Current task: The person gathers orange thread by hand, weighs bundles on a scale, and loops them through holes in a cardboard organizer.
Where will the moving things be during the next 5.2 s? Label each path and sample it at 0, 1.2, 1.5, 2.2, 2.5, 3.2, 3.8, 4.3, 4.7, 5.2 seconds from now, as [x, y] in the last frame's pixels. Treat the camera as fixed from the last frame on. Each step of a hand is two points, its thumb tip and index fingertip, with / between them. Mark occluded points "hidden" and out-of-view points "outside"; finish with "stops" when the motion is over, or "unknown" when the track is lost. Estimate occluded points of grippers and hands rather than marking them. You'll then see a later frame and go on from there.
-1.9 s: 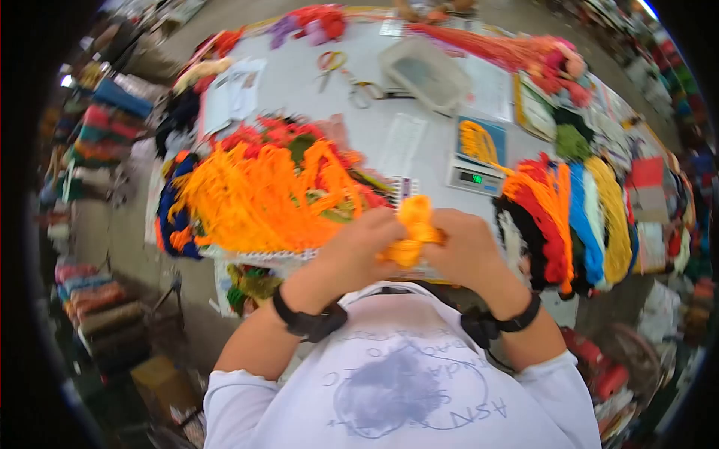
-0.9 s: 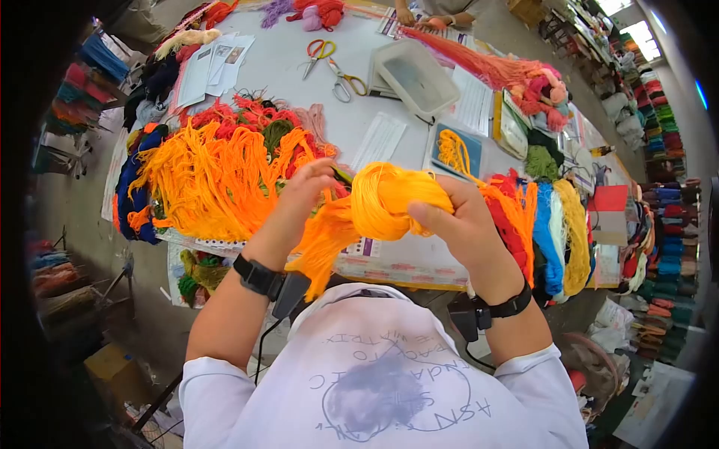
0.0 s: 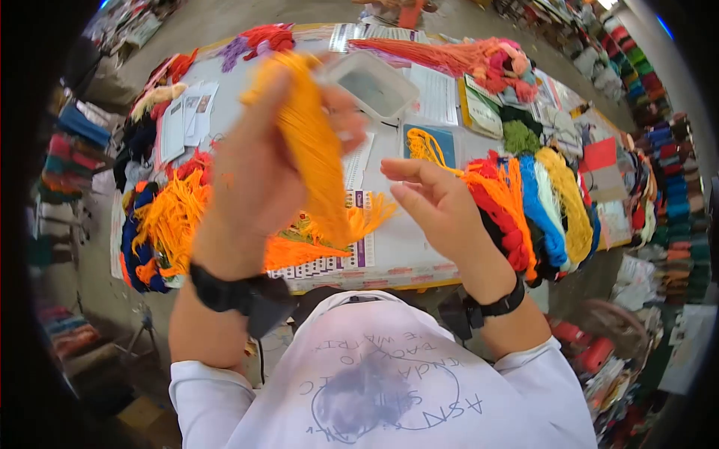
large yellow-orange thread skein: [306, 140] [381, 194] [374, 191] [380, 196] [375, 198] [279, 194] [224, 205] [293, 215] [301, 203] [315, 198]
left hand: [275, 77]/[334, 59] [401, 188]/[407, 165] [401, 200]/[398, 160] [398, 206]/[402, 175] [392, 197]/[398, 178] [137, 191]/[146, 177] [146, 152]/[153, 138] [270, 198]/[285, 196] [282, 200]/[296, 197] [295, 189]/[306, 188]
right hand: [397, 189]/[392, 166] [409, 208]/[397, 202] [410, 213]/[400, 217] [407, 218]/[401, 215] [410, 214]/[404, 214] [598, 221]/[595, 221] [636, 162]/[628, 158] [604, 47]/[592, 42] [458, 168]/[454, 168] [465, 166]/[460, 177]

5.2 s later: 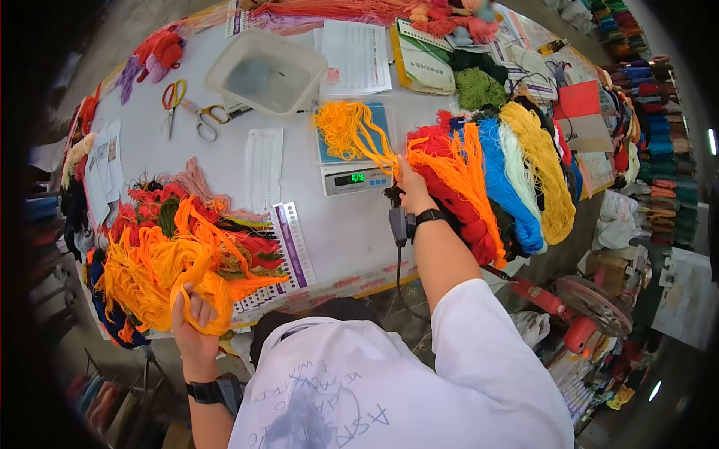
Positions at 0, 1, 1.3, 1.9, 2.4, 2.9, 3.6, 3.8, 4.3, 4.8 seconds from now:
large yellow-orange thread skein: [202, 292] [172, 334] [175, 368] [167, 385] [171, 383] [174, 380] [180, 387] [173, 351] [156, 337] [181, 390]
small yellow-orange thread bundle: [354, 131] [281, 250] [209, 337] [221, 375] [229, 370] [235, 365] [232, 394] [300, 361] [490, 238] [208, 333]
left hand: [178, 293]/[189, 286] [162, 326]/[190, 298] [151, 359]/[181, 331] [190, 401]/[171, 345] [190, 400]/[175, 340] [196, 396]/[175, 334] [202, 415]/[196, 356] [144, 364]/[154, 354] [93, 332]/[90, 316] [164, 376]/[172, 368]
right hand: [399, 157]/[396, 166] [305, 209]/[303, 220] [202, 364]/[205, 362] [212, 390]/[227, 394] [223, 391]/[222, 386] [226, 392]/[231, 386] [234, 417]/[234, 409] [418, 277]/[401, 288] [587, 198]/[574, 187] [219, 376]/[219, 357]

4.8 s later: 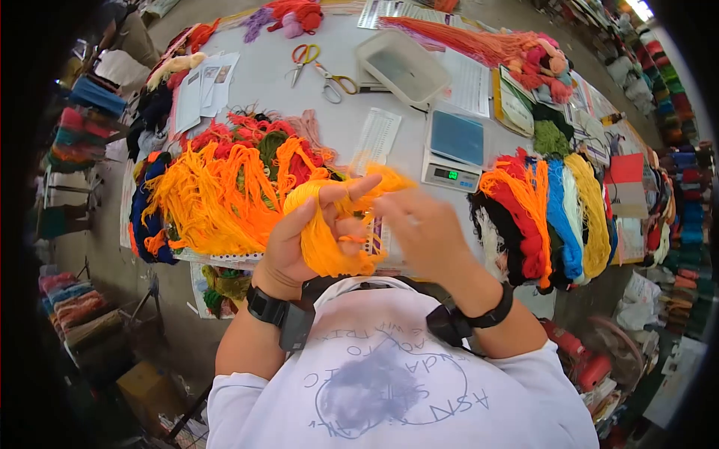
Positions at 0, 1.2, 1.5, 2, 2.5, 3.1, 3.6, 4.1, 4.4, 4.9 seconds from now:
large yellow-orange thread skein: [318, 224] [340, 201] [343, 212] [286, 201] [348, 195] [335, 179] [256, 220] [236, 207] [296, 189] [307, 188]
small yellow-orange thread bundle: [388, 181] [383, 199] [406, 211] [521, 214] [377, 185] [400, 182] [526, 229] [586, 214] [593, 132] [462, 131]
left hand: [304, 203]/[339, 188] [367, 221]/[375, 171] [348, 227]/[362, 218] [165, 171]/[180, 149] [351, 168]/[392, 154] [346, 193]/[374, 163] [125, 191]/[135, 176] [155, 162]/[161, 152] [259, 155]/[270, 154] [284, 183]/[293, 185]
right hand: [376, 222]/[375, 213] [393, 219]/[389, 212] [424, 225]/[411, 225] [599, 197]/[590, 188] [356, 204]/[354, 199] [390, 193]/[383, 189] [603, 219]/[600, 223] [649, 191]/[643, 190] [670, 98]/[659, 98] [491, 144]/[487, 143]

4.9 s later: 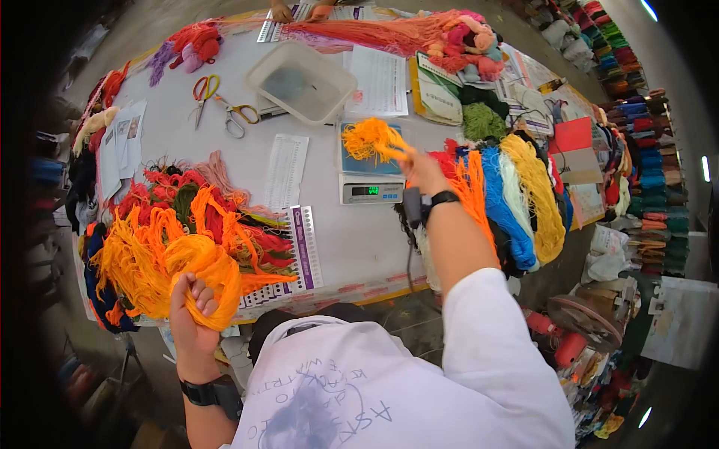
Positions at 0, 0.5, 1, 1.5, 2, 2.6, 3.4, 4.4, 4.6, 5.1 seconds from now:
large yellow-orange thread skein: [202, 275] [237, 252] [242, 253] [231, 260] [211, 286] [193, 325] [183, 324] [207, 329] [204, 317] [200, 299]
small yellow-orange thread bundle: [374, 141] [376, 147] [374, 145] [376, 145] [255, 275] [246, 303] [325, 253] [252, 273] stops
left hand: [181, 276]/[189, 277] [215, 244]/[231, 251] [214, 253]/[226, 257] [216, 261]/[228, 264] [228, 280]/[239, 250] [221, 335]/[226, 279] [194, 329]/[228, 301] [184, 301]/[220, 256] [210, 326]/[233, 271] [227, 313]/[230, 262]
right hand: [407, 151]/[403, 150] [412, 190]/[407, 192] [405, 179]/[404, 183] [407, 178]/[404, 181] [257, 305]/[256, 304] [251, 329]/[246, 329] [383, 172]/[361, 173] [254, 324]/[250, 312] [253, 323]/[254, 313] [265, 298]/[264, 291]

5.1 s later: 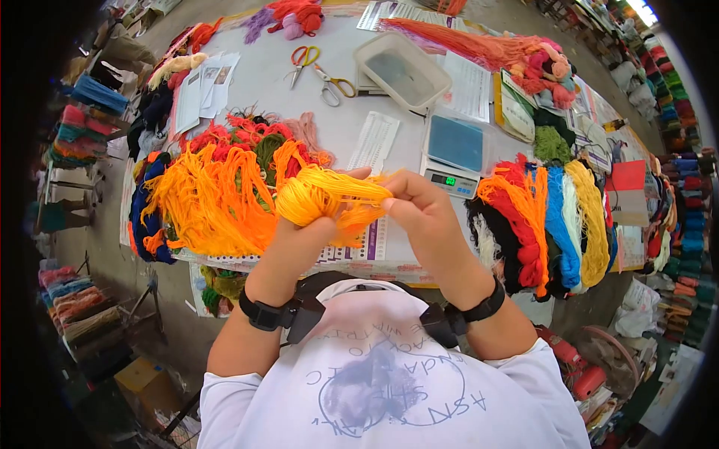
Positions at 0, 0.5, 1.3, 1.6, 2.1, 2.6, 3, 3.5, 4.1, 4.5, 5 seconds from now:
large yellow-orange thread skein: [315, 196] [322, 212] [213, 223] [208, 197] [298, 178] [335, 169] [370, 163] [352, 172] [332, 180] [319, 203] [325, 212]
small yellow-orange thread bundle: [371, 193] [408, 181] [543, 265] [572, 220] [532, 102] [458, 145] [460, 144] [461, 143] [389, 183] [379, 205] [383, 215]
left hand: [336, 218]/[359, 171] [321, 232]/[336, 240] [92, 195]/[92, 206] [125, 163]/[126, 173] [267, 177]/[274, 191] [310, 166]/[324, 180] [350, 154]/[366, 166] [334, 165]/[352, 173] [380, 180]/[388, 155] [372, 214]/[372, 164] [371, 224]/[381, 175]
right hand: [385, 209]/[385, 203] [465, 152]/[456, 167] [632, 256]/[630, 257] [649, 190]/[643, 187] [606, 66]/[598, 66] [488, 189]/[480, 192] [491, 180]/[484, 185] [490, 179]/[489, 181] [397, 202]/[388, 207] [389, 229]/[380, 228] [392, 241]/[381, 237]

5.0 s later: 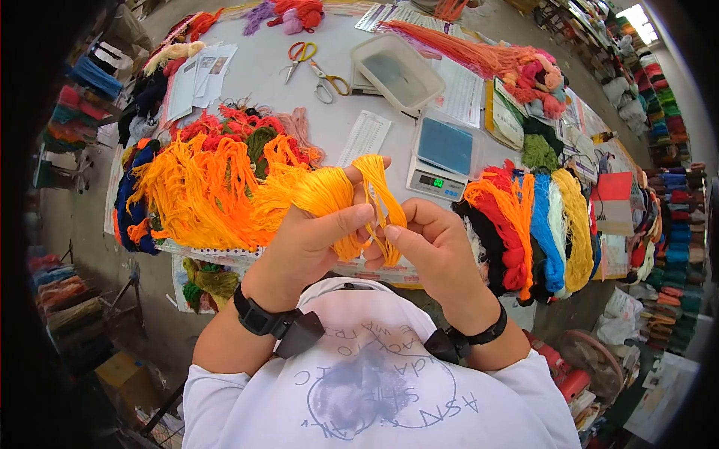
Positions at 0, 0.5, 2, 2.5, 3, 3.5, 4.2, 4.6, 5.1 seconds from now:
large yellow-orange thread skein: [324, 196] [326, 195] [325, 207] [327, 191] [337, 188] [332, 180] [328, 180] [259, 198] [210, 215]
small yellow-orange thread bundle: [382, 202] [383, 201] [369, 198] [372, 200] [386, 200] [383, 194] [390, 186] [487, 219] [539, 247]
left hand: [371, 209]/[380, 164] [376, 215]/[386, 164] [331, 162]/[385, 151] [355, 208]/[378, 174] [348, 194]/[382, 161] [345, 184]/[377, 149] [345, 205]/[376, 176] [114, 173]/[123, 147] [101, 165]/[102, 155]
right hand: [389, 228]/[378, 225] [395, 227]/[384, 221] [362, 220]/[363, 205] [380, 207]/[379, 206] [370, 211]/[367, 196] [362, 201]/[363, 196] [391, 207]/[385, 208] [571, 213]/[568, 210] [621, 228]/[620, 230]

